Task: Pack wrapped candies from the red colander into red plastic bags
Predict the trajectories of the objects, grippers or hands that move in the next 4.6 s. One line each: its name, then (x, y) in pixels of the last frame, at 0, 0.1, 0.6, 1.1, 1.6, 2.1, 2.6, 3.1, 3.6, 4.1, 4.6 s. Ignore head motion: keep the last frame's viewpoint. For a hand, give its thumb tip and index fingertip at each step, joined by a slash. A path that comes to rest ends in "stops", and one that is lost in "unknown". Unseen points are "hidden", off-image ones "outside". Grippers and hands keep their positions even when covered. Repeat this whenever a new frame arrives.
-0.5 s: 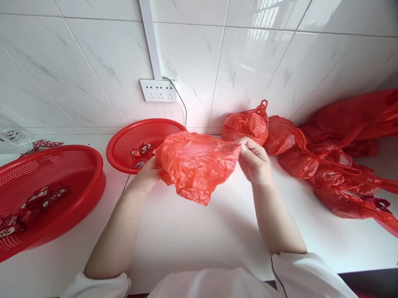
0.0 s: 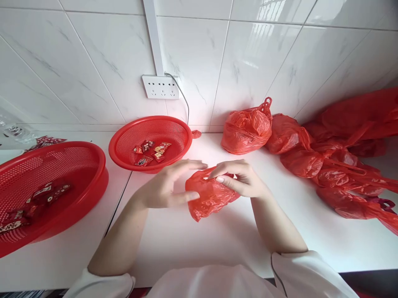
red plastic bag: (210, 193) (206, 198) (201, 192) (195, 184) (196, 192) (194, 198) stops
red plastic colander: (150, 143) (150, 143) (150, 143) (150, 143) (150, 143) (150, 143) (150, 143) (158, 145) (160, 141) (184, 135) (180, 130)
red and gold candy packet: (161, 150) (161, 150) (161, 150) (161, 150) (161, 150) (161, 150) (161, 150) (163, 151) (166, 144) (199, 160) (200, 156)
left hand: (197, 193)/(207, 170) (203, 198)/(206, 193) (173, 199)/(171, 197) (189, 190)/(194, 192) (179, 204)/(187, 193) (186, 200)/(189, 187) (185, 208)/(190, 180) (169, 168)/(177, 176) (168, 175)/(168, 172) (181, 186)/(183, 182) (180, 186)/(182, 177)
right hand: (217, 179)/(210, 181) (215, 186)/(209, 188) (232, 184)/(242, 195) (215, 190)/(207, 189) (209, 187)/(202, 189) (210, 194)/(201, 187) (208, 208)/(197, 179) (203, 194)/(196, 180) (198, 164)/(191, 157) (207, 163)/(199, 161) (194, 190)/(187, 172)

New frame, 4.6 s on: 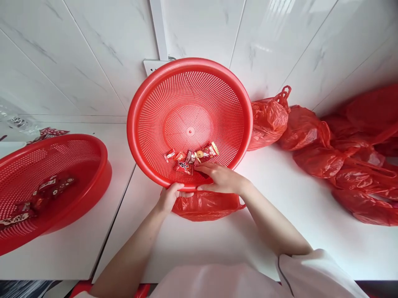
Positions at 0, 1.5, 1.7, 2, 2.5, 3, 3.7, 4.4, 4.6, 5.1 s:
red plastic colander: (190, 126) (185, 121) (197, 124) (180, 121) (171, 118) (171, 119) (190, 121) (185, 123) (180, 121) (159, 116)
red candy packet: hidden hidden hidden (194, 173) (195, 193) stops
dark red square candy packet: hidden hidden hidden hidden (204, 161) (207, 165) (212, 199) stops
red and white candy packet: hidden hidden hidden hidden hidden hidden hidden (207, 162) (209, 161) (218, 179)
red and gold candy packet: (207, 152) (206, 149) (211, 153) (201, 149) (197, 146) (197, 147) (208, 151) (202, 153) (201, 154) (197, 155)
small red and white candy: (169, 155) (168, 154) (173, 156) (165, 154) (161, 153) (161, 153) (169, 153) (176, 160) (173, 159) (165, 157)
small orange-red candy: (180, 156) (179, 156) (183, 158) (175, 156) (171, 154) (171, 155) (179, 156) (184, 163) (182, 161) (174, 157)
maroon and white candy packet: (191, 156) (189, 155) (194, 158) (186, 155) (182, 153) (182, 153) (190, 157) (201, 153) (198, 151) (188, 146)
left hand: (185, 183)/(187, 174) (185, 184)/(187, 174) (187, 187)/(189, 175) (181, 181)/(184, 173) (178, 179)/(177, 168) (178, 179)/(178, 174) (185, 184)/(187, 174) (182, 183)/(187, 175) (180, 180)/(183, 173) (174, 175)/(173, 164)
right hand: (200, 189)/(193, 169) (193, 179)/(190, 164) (189, 188)/(184, 165) (194, 177)/(189, 170) (205, 162)/(203, 159) (209, 158)/(203, 159) (202, 170)/(193, 162) (203, 162)/(197, 157) (208, 162)/(203, 155) (221, 177)/(216, 182)

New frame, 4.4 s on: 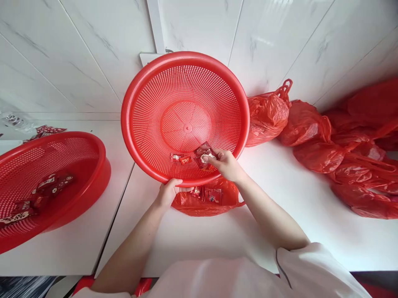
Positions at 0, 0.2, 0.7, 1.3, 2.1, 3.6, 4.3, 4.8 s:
red plastic colander: (185, 119) (180, 117) (158, 112) (186, 114) (175, 118) (178, 124) (176, 122) (172, 121)
red and white candy packet: (208, 158) (210, 158) (218, 175) (216, 177) (213, 180) stops
red and gold candy packet: (203, 149) (201, 150) (198, 152) (207, 164) (216, 154) (221, 151) (204, 166) (201, 176)
small red and white candy: (176, 157) (174, 155) (165, 154) (177, 156) (176, 157) (175, 157) (174, 156) (172, 157)
small orange-red candy: (185, 160) (182, 158) (174, 154) (186, 158) (184, 160) (184, 159) (183, 159) (181, 158)
maroon and white candy packet: (202, 150) (199, 148) (189, 143) (203, 149) (198, 147) (197, 147) stops
left hand: (183, 179)/(187, 172) (181, 177)/(184, 170) (175, 172)/(174, 161) (185, 181)/(189, 172) (181, 177)/(184, 173) (181, 176)/(184, 174) (179, 175)/(183, 170) (178, 175)/(183, 172)
right hand: (204, 158)/(198, 153) (209, 158)/(204, 152) (222, 173)/(217, 179) (205, 173)/(203, 159) (215, 157)/(211, 157) (221, 144)/(205, 146) (204, 162)/(206, 167) (202, 167)/(196, 165)

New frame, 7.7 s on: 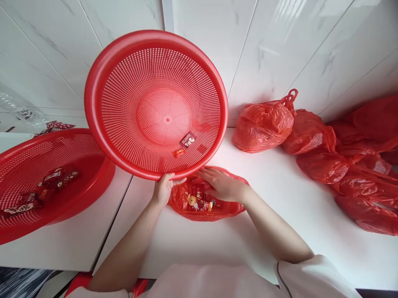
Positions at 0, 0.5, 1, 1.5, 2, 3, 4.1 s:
red plastic colander: (157, 107) (209, 123) (182, 112) (170, 108) (182, 111) (173, 117) (207, 89)
red plastic colander: (52, 181) (52, 181) (52, 181) (52, 181) (52, 181) (52, 181) (17, 195)
small orange-red candy: (178, 152) (201, 169) (205, 164) (212, 173) hidden hidden hidden
maroon and white candy packet: (188, 140) (215, 155) (201, 147) (195, 143) (200, 147) (200, 185) hidden
left hand: (175, 173)/(176, 163) (195, 188)/(199, 183) (183, 178)/(186, 168) (179, 175)/(179, 166) (180, 177)/(183, 169) (175, 174)/(178, 167) (96, 199)/(63, 205)
right hand: (207, 189)/(194, 174) (210, 172)/(197, 167) (207, 168)/(200, 167) (211, 165)/(209, 156) (212, 162)/(206, 157) (202, 188)/(200, 182) (249, 144)/(252, 138)

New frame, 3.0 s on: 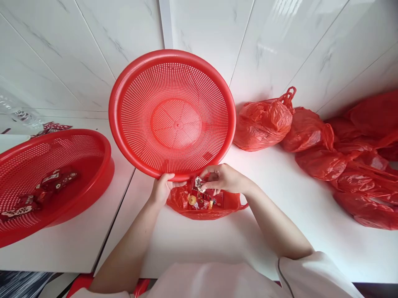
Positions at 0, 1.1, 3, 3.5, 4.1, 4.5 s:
red plastic bag: (205, 201) (205, 201) (208, 193) (205, 193) (210, 197) (203, 198)
red plastic colander: (172, 116) (207, 86) (31, 184) stops
red plastic colander: (52, 182) (12, 199) (170, 136) stops
left hand: (175, 174)/(178, 167) (96, 200)/(63, 207) (156, 189)/(156, 197) (165, 181)/(168, 180) (246, 161)/(229, 174) (210, 146)/(218, 161)
right hand: (203, 187)/(200, 181) (248, 142)/(252, 136) (158, 233)/(146, 225) (255, 182)/(251, 170) (246, 144)/(230, 138) (228, 158)/(227, 153)

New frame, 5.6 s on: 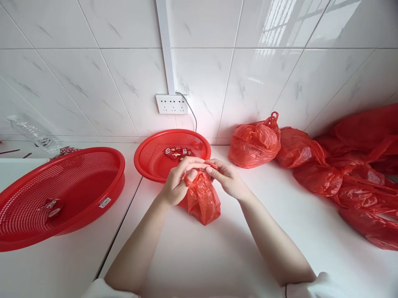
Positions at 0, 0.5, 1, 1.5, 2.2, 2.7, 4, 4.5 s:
red plastic bag: (201, 199) (213, 187) (220, 199) (255, 190) (362, 176) hidden hidden hidden
red bag stuffed with bags: (254, 143) (254, 143) (254, 143) (254, 143) (254, 143) (242, 144) (237, 139) (246, 139)
red plastic bag: hidden hidden hidden hidden hidden hidden (287, 120) (226, 190)
left hand: (197, 171)/(206, 162) (161, 176)/(167, 156) (190, 197)/(193, 185) (169, 191)/(170, 186) (182, 194)/(184, 193) (184, 201)/(189, 196) (244, 149)/(245, 135) (229, 170)/(228, 169)
right hand: (209, 167)/(201, 167) (248, 161)/(246, 169) (239, 177)/(235, 165) (267, 179)/(261, 175) (344, 151)/(336, 148) (246, 137)/(245, 138) (355, 88)/(337, 96) (249, 165)/(243, 153)

